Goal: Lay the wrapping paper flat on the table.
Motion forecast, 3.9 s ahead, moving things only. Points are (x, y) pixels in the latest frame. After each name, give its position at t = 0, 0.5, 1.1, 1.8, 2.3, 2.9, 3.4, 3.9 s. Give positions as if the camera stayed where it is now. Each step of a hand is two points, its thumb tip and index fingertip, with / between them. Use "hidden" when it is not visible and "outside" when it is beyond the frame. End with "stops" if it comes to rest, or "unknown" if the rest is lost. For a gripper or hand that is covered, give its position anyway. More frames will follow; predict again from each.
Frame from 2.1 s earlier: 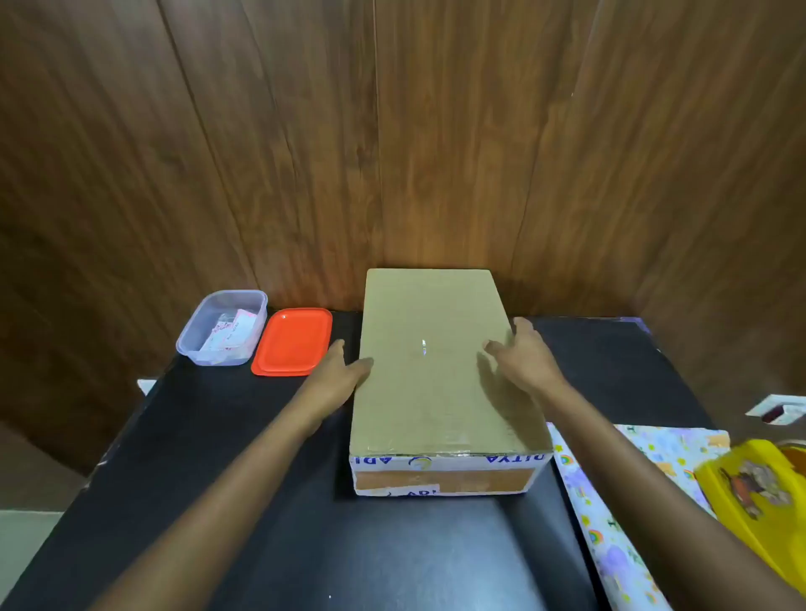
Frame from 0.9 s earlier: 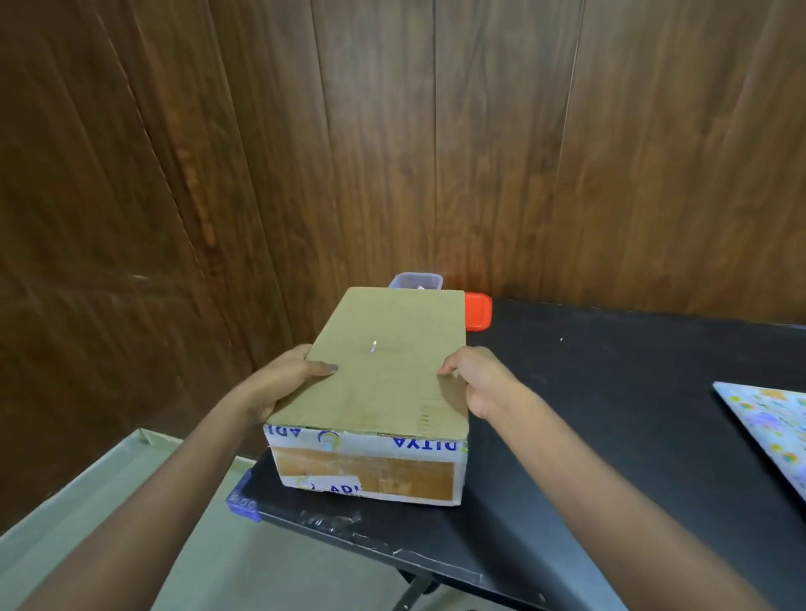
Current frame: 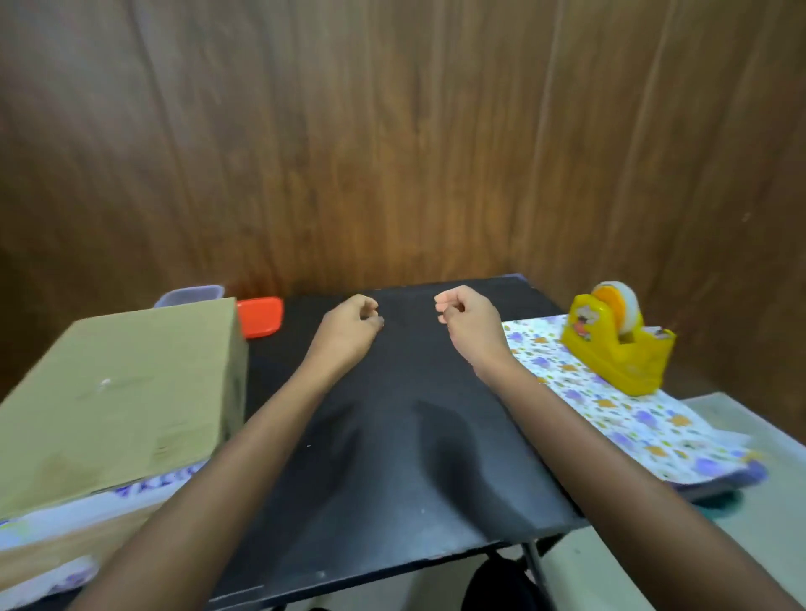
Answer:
patterned wrapping paper: (611, 403) (586, 392) (515, 380) (488, 401) (485, 396) (465, 360) (377, 338) (378, 368)
left hand: (378, 314)/(377, 305) (521, 363)/(497, 366) (452, 366)/(445, 361) (425, 362)/(391, 362) (490, 433)/(500, 423) (358, 305)/(370, 285) (217, 292)/(218, 278) (231, 296)/(235, 278)
right hand: (452, 309)/(435, 302) (615, 352)/(665, 330) (615, 354)/(652, 347) (600, 392)/(613, 390) (590, 405)/(580, 403) (556, 370)/(552, 349) (515, 204)/(505, 232) (504, 297)/(505, 311)

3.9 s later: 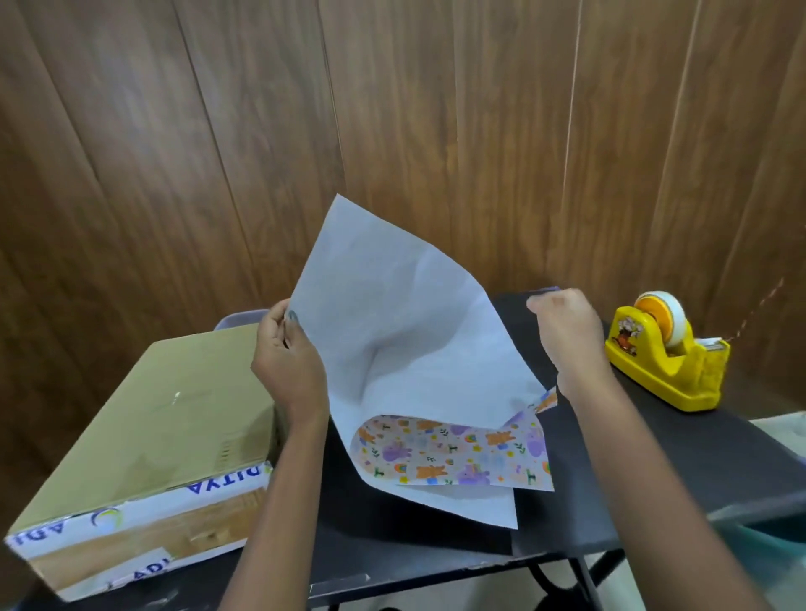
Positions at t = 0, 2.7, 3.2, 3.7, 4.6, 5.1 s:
patterned wrapping paper: (416, 372) hidden hidden (415, 351) (430, 364) hidden

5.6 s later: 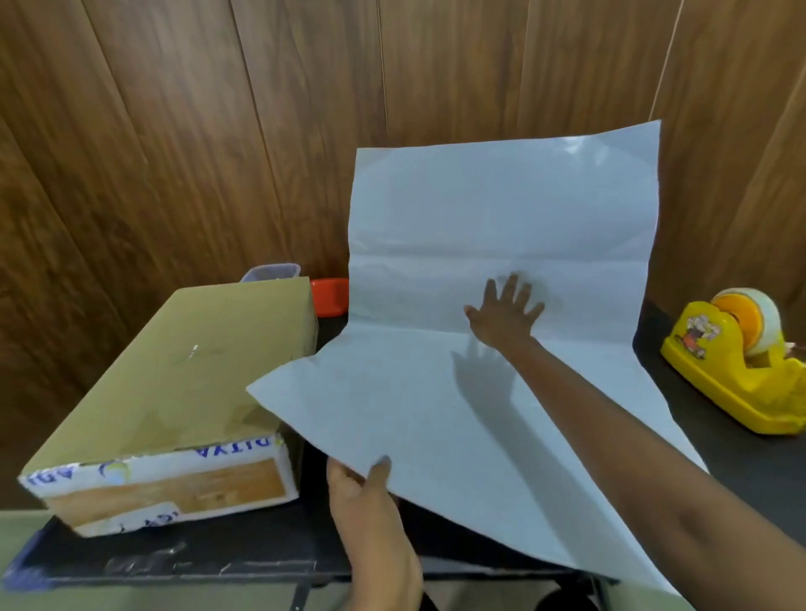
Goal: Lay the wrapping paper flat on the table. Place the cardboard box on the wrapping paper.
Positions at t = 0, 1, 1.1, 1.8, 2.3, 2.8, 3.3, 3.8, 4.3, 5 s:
brown cardboard box: (183, 403) (183, 403) (183, 403) (183, 403) (183, 403) (221, 384) (281, 284) (422, 348) (425, 347) (497, 364)
patterned wrapping paper: hidden (478, 374) (481, 373) (475, 410) (464, 419) (493, 511) stops

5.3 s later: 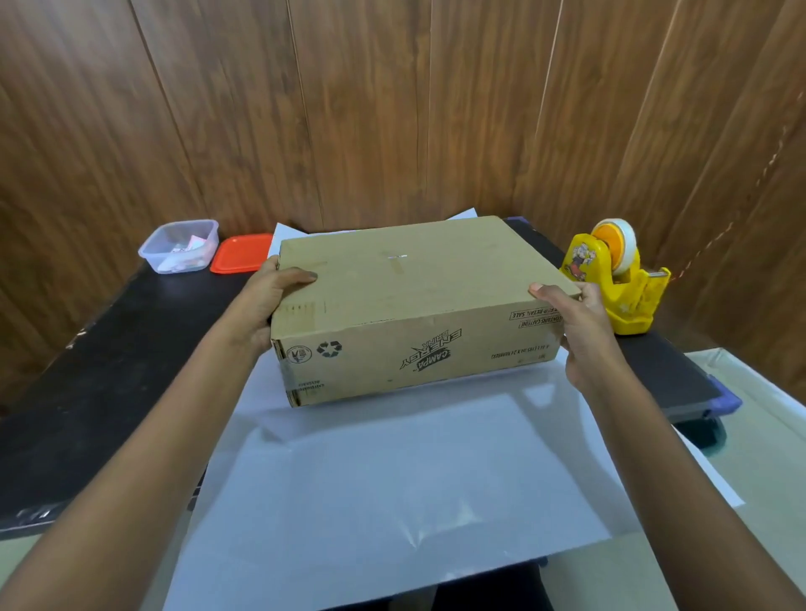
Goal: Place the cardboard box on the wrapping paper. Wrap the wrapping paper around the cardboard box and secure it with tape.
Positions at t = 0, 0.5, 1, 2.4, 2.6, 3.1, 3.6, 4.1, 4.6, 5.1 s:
brown cardboard box: (416, 306) (416, 325) (417, 324) (426, 351) (426, 356) (431, 355) (429, 353) (429, 353) (429, 353) (426, 364)
patterned wrapping paper: (422, 435) (422, 435) (422, 435) (381, 260) (385, 264) (368, 252) (372, 204) (384, 222) (417, 265) (406, 283)
left hand: (316, 278)/(313, 258) (314, 301)/(311, 279) (318, 296)/(316, 278) (300, 261)/(282, 259) (293, 258)/(277, 254) (287, 223)/(284, 222) (254, 185)/(267, 175) (220, 187)/(146, 132) (394, 285)/(393, 278) (377, 307)/(386, 300)
right hand: (532, 283)/(551, 278) (532, 306)/(561, 298) (533, 309)/(563, 301) (401, 237)/(410, 256) (400, 234)/(411, 254) (399, 236)/(405, 248) (397, 140)/(399, 75) (433, 157)/(441, 165) (458, 283)/(462, 295) (428, 384)/(452, 351)

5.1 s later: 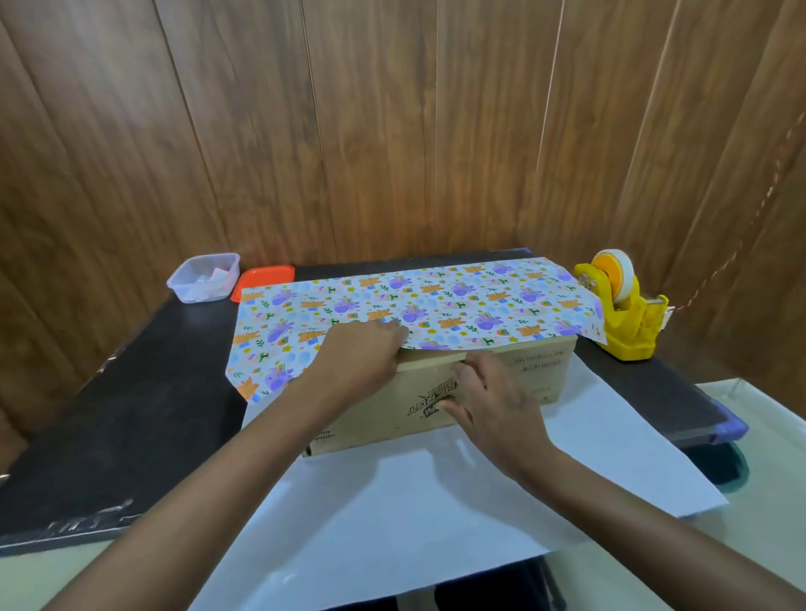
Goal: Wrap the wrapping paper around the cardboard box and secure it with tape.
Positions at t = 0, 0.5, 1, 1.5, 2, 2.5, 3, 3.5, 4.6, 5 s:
brown cardboard box: (435, 391) (401, 364) (401, 361) (398, 359) (395, 357) (393, 357) (386, 359) stops
patterned wrapping paper: (416, 312) (389, 292) (383, 290) (386, 298) (384, 296) (382, 296) (381, 290) (376, 291) (382, 293) (369, 290)
left hand: (387, 333)/(395, 327) (355, 317)/(375, 302) (389, 335)/(367, 321) (392, 365)/(371, 304) (385, 366)/(368, 308) (381, 365)/(367, 307) (395, 354)/(374, 311) (383, 313)/(378, 313) (409, 314)/(398, 291) (427, 339)/(416, 298)
right hand: (435, 408)/(458, 375) (430, 347)/(448, 342) (430, 417)/(434, 401) (432, 473)/(410, 445) (440, 465)/(426, 476) (426, 476)/(423, 487) (395, 307)/(398, 300) (406, 269)/(413, 254) (425, 287)/(420, 269) (512, 262)/(499, 265)

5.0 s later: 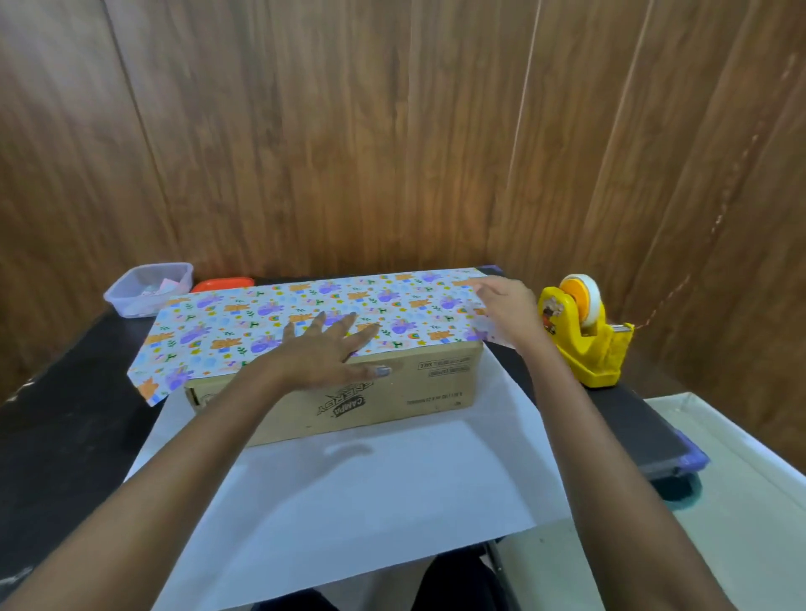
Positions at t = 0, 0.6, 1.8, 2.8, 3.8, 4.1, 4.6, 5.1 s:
yellow tape dispenser: (584, 334) (570, 330) (541, 336) stops
piece of clear tape: hidden hidden hidden hidden (543, 359) (485, 347) (360, 343) (348, 355)
left hand: (390, 371)/(379, 322) (382, 380)/(380, 321) (381, 382)/(378, 321) (381, 381)/(378, 321) (381, 381)/(378, 320) (379, 381)/(377, 320) (357, 388)/(357, 316) (351, 387)/(348, 314)
right hand: (479, 287)/(466, 288) (570, 346)/(599, 346) (559, 315)/(578, 316) (559, 341)/(556, 344) (543, 365)/(547, 360) (492, 347)/(488, 345) (367, 358)/(362, 323) (359, 349)/(363, 342)

